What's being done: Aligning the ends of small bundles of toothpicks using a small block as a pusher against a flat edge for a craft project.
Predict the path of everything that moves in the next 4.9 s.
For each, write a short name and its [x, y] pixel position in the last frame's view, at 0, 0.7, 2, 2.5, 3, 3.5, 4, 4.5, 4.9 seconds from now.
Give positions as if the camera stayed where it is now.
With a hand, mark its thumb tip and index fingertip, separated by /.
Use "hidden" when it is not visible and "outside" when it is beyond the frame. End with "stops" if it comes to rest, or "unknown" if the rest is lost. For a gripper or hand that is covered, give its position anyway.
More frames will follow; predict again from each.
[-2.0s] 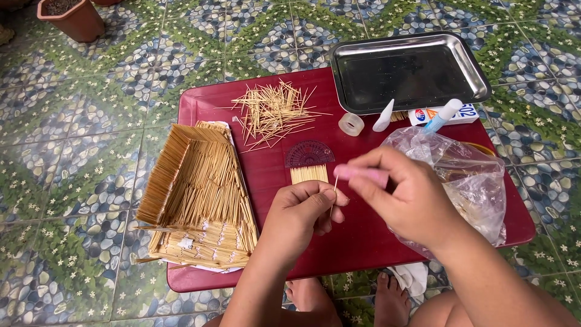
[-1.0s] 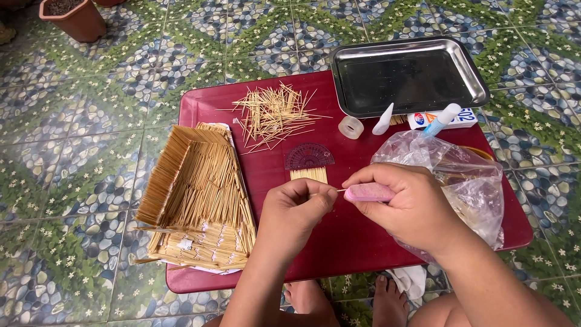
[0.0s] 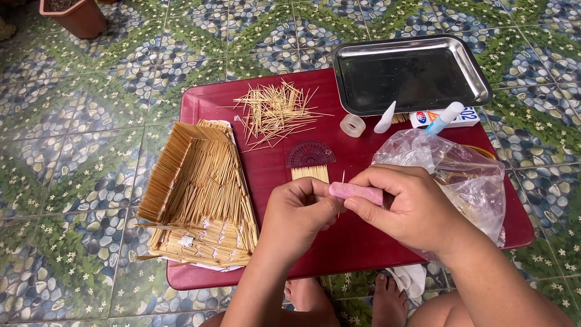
pink nail clipper: [357, 193] [359, 189] [367, 189] [370, 168] [364, 187] [373, 175] [368, 197] [377, 191] [354, 186]
wooden toothpick: [340, 194] [334, 190] [330, 187] [342, 193] [339, 192] [337, 191] [336, 192] [339, 167] [344, 173]
left hand: [341, 199]/[337, 202] [333, 192]/[332, 203] [333, 184]/[334, 191] [344, 196]/[344, 199] [341, 195]/[340, 202] [340, 195]/[339, 199] [336, 188]/[337, 193] [326, 177]/[327, 177] [297, 168]/[301, 163]
right hand: [346, 201]/[343, 195] [346, 196]/[341, 183] [359, 199]/[354, 194] [361, 177]/[353, 157] [354, 191]/[345, 181] [366, 183]/[363, 173] [342, 220]/[344, 187] [352, 176]/[354, 184] [356, 188]/[363, 194]

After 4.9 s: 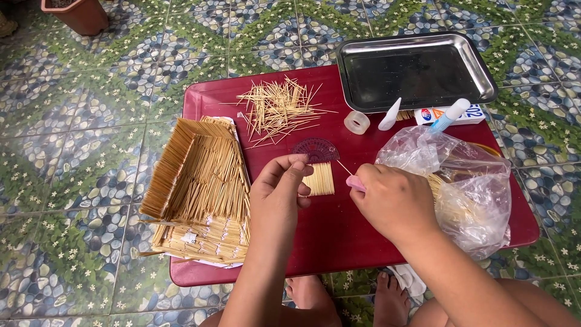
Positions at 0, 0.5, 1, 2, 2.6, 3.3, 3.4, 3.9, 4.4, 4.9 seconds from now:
pink nail clipper: [358, 183] [351, 193] [354, 191] [351, 194] [435, 173] [442, 169] [446, 167] [401, 169] [378, 177] [367, 186]
wooden toothpick: [348, 171] [342, 174] [336, 177] [333, 179] hidden hidden hidden hidden hidden hidden
wooden toothpick: hidden hidden hidden hidden hidden hidden hidden [357, 170] [333, 175] [344, 184]
left hand: [301, 165]/[306, 160] [302, 164]/[306, 161] [302, 166]/[306, 162] [302, 166]/[306, 162] [297, 165]/[306, 161] [300, 166]/[308, 162] [300, 166]/[308, 162] [344, 183]/[346, 172] [340, 183]/[335, 182] [350, 194]/[346, 190]
right hand: [360, 186]/[367, 191] [349, 200]/[349, 189] [358, 196]/[349, 186] [357, 199]/[342, 189] [435, 181]/[441, 187] [437, 179]/[451, 191] [440, 176]/[454, 190] [372, 180]/[377, 189] [379, 174]/[361, 177] [356, 191]/[350, 172]

